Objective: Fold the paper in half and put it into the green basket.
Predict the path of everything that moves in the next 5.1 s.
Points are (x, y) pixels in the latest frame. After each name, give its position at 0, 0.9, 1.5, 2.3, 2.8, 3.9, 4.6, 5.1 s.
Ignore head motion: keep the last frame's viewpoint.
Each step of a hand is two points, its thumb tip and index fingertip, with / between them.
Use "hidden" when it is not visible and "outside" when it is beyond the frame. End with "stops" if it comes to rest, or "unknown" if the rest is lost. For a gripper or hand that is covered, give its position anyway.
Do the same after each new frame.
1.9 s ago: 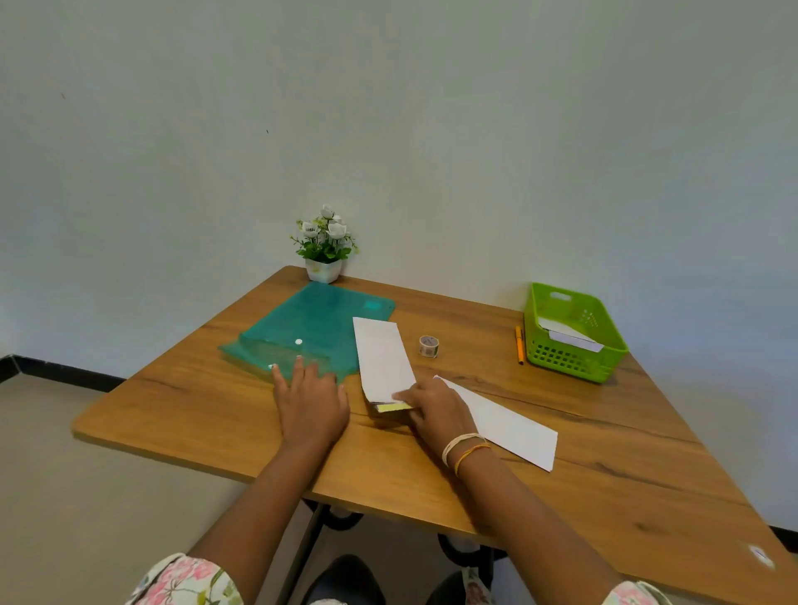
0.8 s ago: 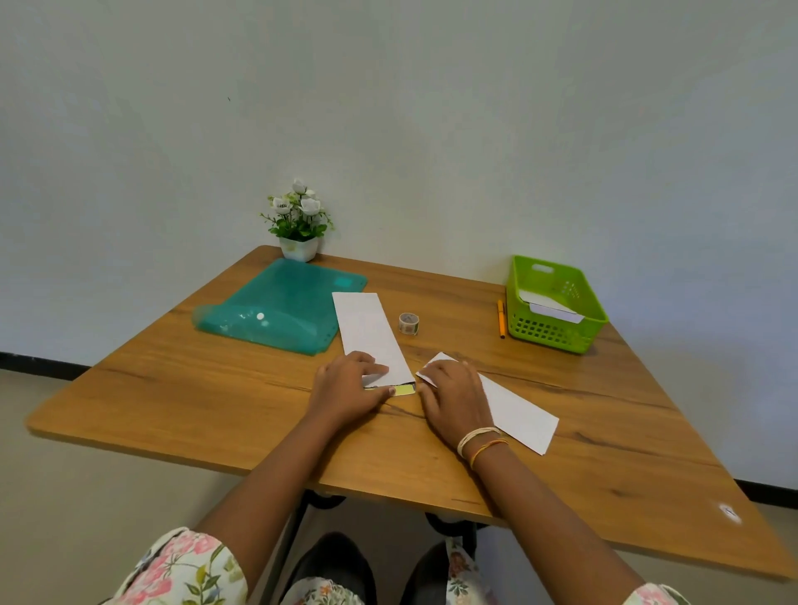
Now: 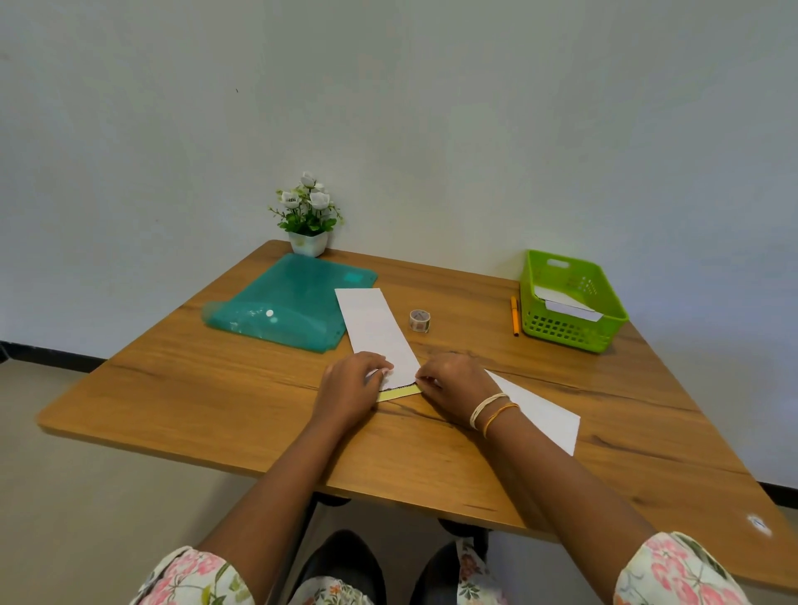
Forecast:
folded white paper: (526, 409) (526, 409) (526, 409) (526, 409) (500, 401) (470, 406) (463, 408) (460, 411)
left hand: (386, 367)/(391, 360) (358, 328)/(401, 334) (378, 339)/(402, 336) (381, 339)/(397, 340) (372, 323)/(402, 345) (357, 310)/(391, 323) stops
right hand: (419, 375)/(416, 375) (410, 376)/(411, 370) (396, 371)/(395, 362) (393, 377)/(400, 356) (469, 378)/(490, 362) (436, 389)/(445, 399) (428, 389)/(435, 402) (423, 383)/(429, 397)

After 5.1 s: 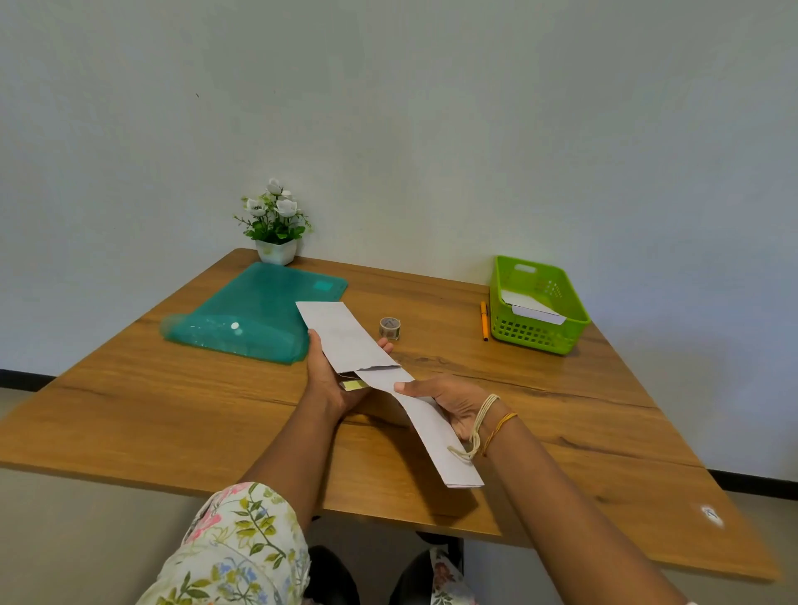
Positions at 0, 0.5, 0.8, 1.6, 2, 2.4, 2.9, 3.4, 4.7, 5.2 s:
white envelope: (340, 337) (336, 334) (341, 332) (339, 338) (339, 335) (364, 346) (417, 376) (389, 397) (377, 392) (371, 369)
folded white paper: (424, 420) (386, 433) (390, 389) (376, 371) hidden hidden hidden hidden hidden hidden
left hand: (323, 321)/(365, 329) (317, 325)/(369, 333) (322, 321)/(369, 333) (333, 322)/(369, 335) (341, 323)/(368, 338) (382, 365)/(381, 348) (382, 369)/(375, 350) (441, 397)/(442, 373) (459, 403)/(457, 368) (429, 347)/(436, 356)
right hand: (391, 392)/(398, 406) (379, 417)/(377, 419) (383, 380)/(381, 377) (386, 382)/(390, 370) (385, 371)/(402, 379) (412, 385)/(413, 377) (475, 396)/(481, 387) (476, 388)/(481, 386) (461, 393)/(471, 390) (457, 357)/(446, 370)

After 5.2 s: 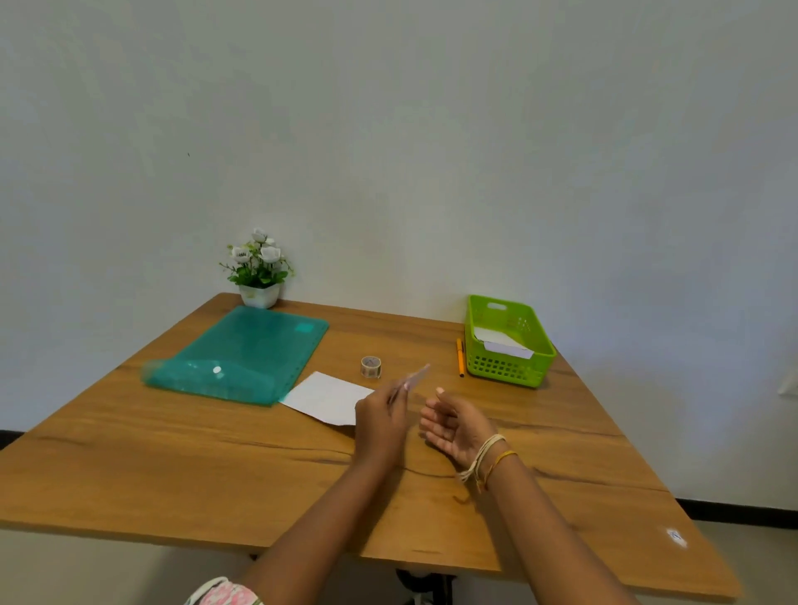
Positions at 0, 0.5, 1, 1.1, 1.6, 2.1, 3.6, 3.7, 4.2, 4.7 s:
white envelope: (345, 402) (394, 333) (398, 395) (401, 406) (383, 410) (377, 399) stops
small roll of stickers: (370, 367) (370, 367) (370, 367) (370, 367) (370, 367) (377, 365) (425, 393) (420, 388) (412, 371) (417, 372)
left hand: (405, 383)/(412, 391) (350, 282)/(358, 285) (323, 367)/(327, 376) (329, 385)/(323, 400) (325, 402)/(308, 390) (376, 367)/(373, 356) (419, 397)/(418, 394) (416, 392)/(413, 388) (408, 367)/(408, 364) (436, 401)/(439, 391)
right hand: (433, 393)/(423, 405) (420, 380)/(418, 385) (462, 413)/(461, 415) (467, 411)/(470, 410) (442, 409)/(461, 407) (447, 401)/(460, 406) (449, 404)/(448, 400) stops

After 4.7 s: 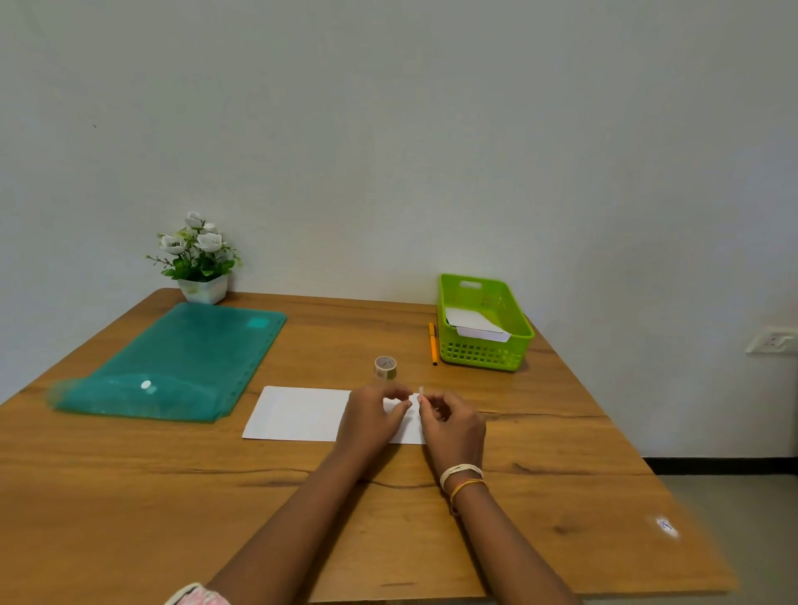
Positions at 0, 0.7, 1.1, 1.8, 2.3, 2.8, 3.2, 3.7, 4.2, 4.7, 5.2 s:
left hand: (407, 399)/(411, 388) (415, 407)/(414, 395) (411, 404)/(412, 400) (401, 403)/(403, 400) (398, 401)/(396, 397) (394, 400)/(402, 377) (391, 400)/(399, 382) (393, 402)/(400, 384) (396, 399)/(401, 391) (398, 402)/(400, 384) (398, 401)/(399, 379)
right hand: (422, 399)/(422, 400) (421, 397)/(421, 403) (422, 398)/(422, 411) (429, 404)/(423, 409) (415, 401)/(429, 406) (410, 396)/(424, 398) (409, 397)/(422, 401) (420, 398)/(425, 403) (412, 395)/(413, 384) (415, 410)/(410, 386) (417, 413)/(416, 394)

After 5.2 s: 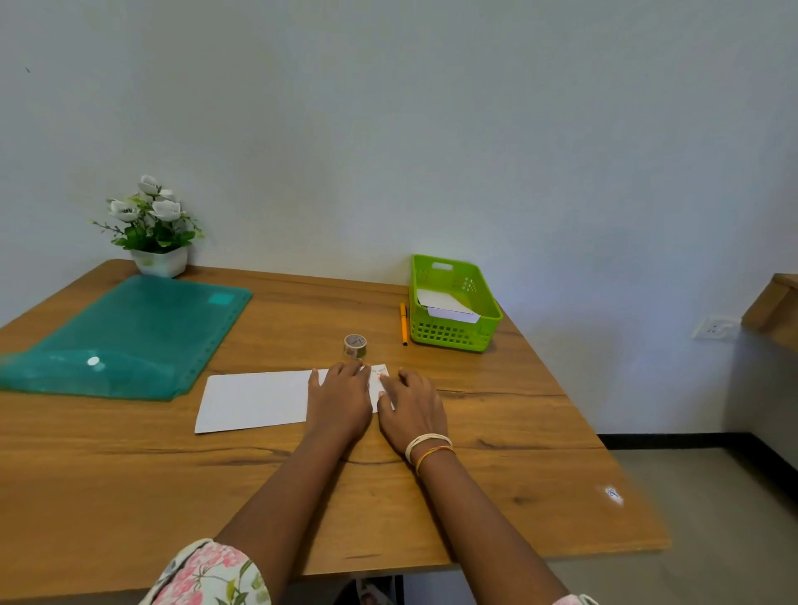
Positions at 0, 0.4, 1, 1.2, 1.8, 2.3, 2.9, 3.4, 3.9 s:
white envelope: (293, 399) (298, 403) (363, 447) (368, 439) (393, 355) (400, 348) (460, 279) (447, 298) (449, 301)
small sticker: (380, 374) (380, 374) (401, 375) (402, 359) (337, 288) (345, 286) (449, 242) hidden hidden
left hand: (367, 380)/(368, 358) (380, 386)/(365, 363) (393, 415)/(358, 389) (390, 387)/(358, 383) (371, 329)/(359, 332) (378, 322)/(366, 326) (439, 319)/(438, 325) (437, 311)/(434, 315) (359, 347)/(355, 328)
right hand: (386, 392)/(384, 373) (400, 392)/(396, 380) (428, 392)/(428, 381) (420, 396)/(429, 384) (434, 353)/(449, 381) (439, 385)/(450, 403) (470, 306)/(474, 299) (470, 317)/(474, 305) (405, 354)/(410, 343)

